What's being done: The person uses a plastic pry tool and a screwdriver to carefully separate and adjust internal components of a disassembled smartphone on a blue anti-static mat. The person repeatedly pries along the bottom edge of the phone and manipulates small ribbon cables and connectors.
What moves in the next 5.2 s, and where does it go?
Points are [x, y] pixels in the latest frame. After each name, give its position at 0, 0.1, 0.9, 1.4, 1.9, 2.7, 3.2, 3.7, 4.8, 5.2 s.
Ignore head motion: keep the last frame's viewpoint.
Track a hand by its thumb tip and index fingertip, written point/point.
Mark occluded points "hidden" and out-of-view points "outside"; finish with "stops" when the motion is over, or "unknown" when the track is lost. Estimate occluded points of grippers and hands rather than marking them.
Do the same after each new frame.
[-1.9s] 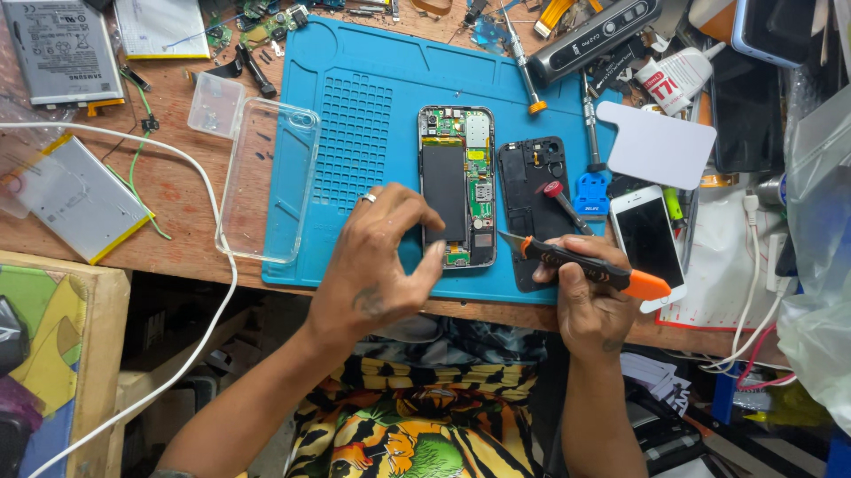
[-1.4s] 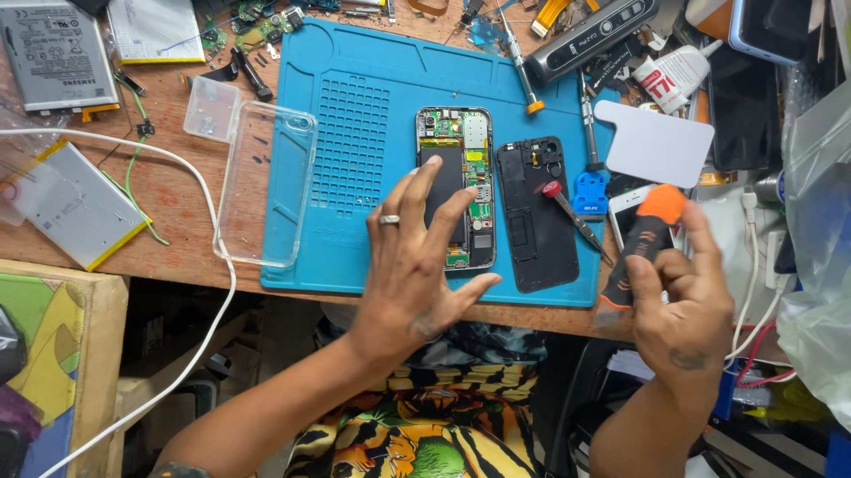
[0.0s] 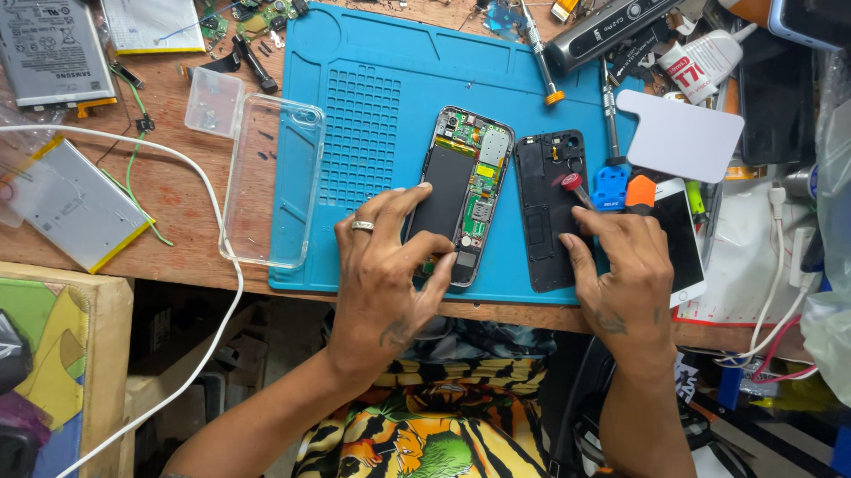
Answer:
red-capped precision screwdriver: [584, 199] [584, 199] [584, 199] [584, 199] [592, 212] [697, 244] [592, 251] [572, 258] [553, 258] [555, 256]
left hand: [451, 262]/[443, 256] [449, 255]/[441, 251] [414, 256]/[409, 249] [417, 265]/[409, 265] [469, 295]/[446, 190] [422, 289]/[410, 281] [435, 287]/[421, 276] [424, 281]/[409, 280] [417, 284]/[415, 267] [417, 285]/[417, 268]
right hand: [566, 239]/[577, 209] [566, 238]/[578, 210] [456, 297]/[462, 274] [467, 294]/[466, 280] [595, 227]/[606, 203] [668, 241]/[687, 236] [564, 257]/[619, 226] [539, 265]/[587, 239] [523, 261]/[571, 230] [526, 257]/[574, 227]

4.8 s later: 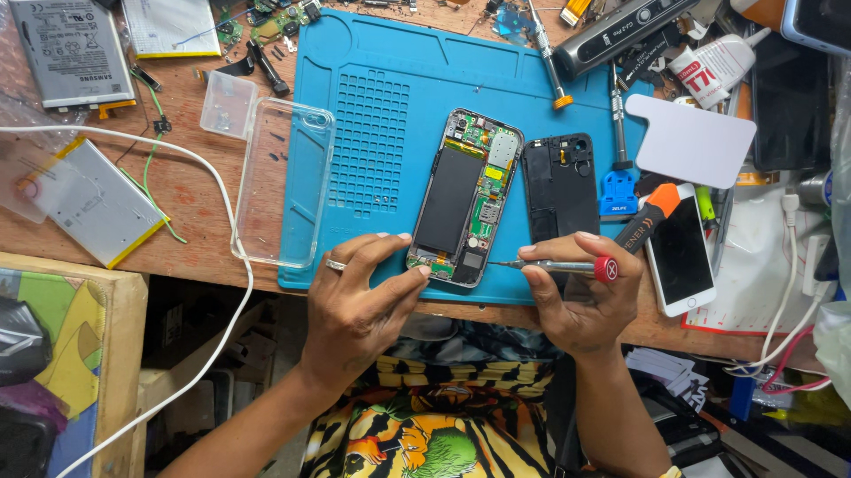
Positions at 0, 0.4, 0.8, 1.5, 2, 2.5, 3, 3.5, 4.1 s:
red-capped precision screwdriver: [561, 266] [563, 264] [564, 264] [562, 264] [579, 250] [593, 221] [546, 200] [547, 189] [546, 187]
left hand: [423, 287]/[422, 270] [423, 288]/[423, 271] [416, 290]/[412, 276] [416, 283]/[410, 274] [448, 272]/[439, 247] [441, 251]/[431, 250] [462, 258]/[441, 234] [452, 239]/[438, 241] [444, 239]/[430, 243]
right hand: [531, 266]/[581, 237] [534, 263]/[584, 234] [534, 262]/[584, 231] [534, 263]/[582, 232] [544, 255]/[656, 212] [593, 220]/[652, 145] [561, 182]/[563, 118] [557, 166]/[548, 119] [556, 169]/[546, 123]

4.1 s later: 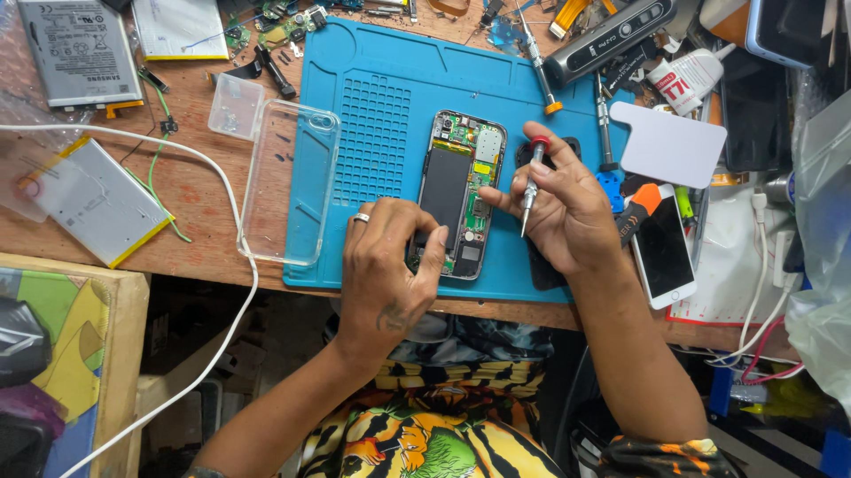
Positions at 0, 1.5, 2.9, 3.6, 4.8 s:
red-capped precision screwdriver: [532, 186] [546, 213] [519, 253] [549, 230] [555, 203]
left hand: [439, 235]/[426, 239] [424, 225]/[434, 182] [421, 219]/[414, 214] [420, 223]/[425, 203] [478, 277]/[443, 211]
right hand: [540, 168]/[529, 128] [520, 222]/[592, 171] [495, 256]/[535, 237] [530, 232]/[592, 199] [534, 205]/[592, 165]

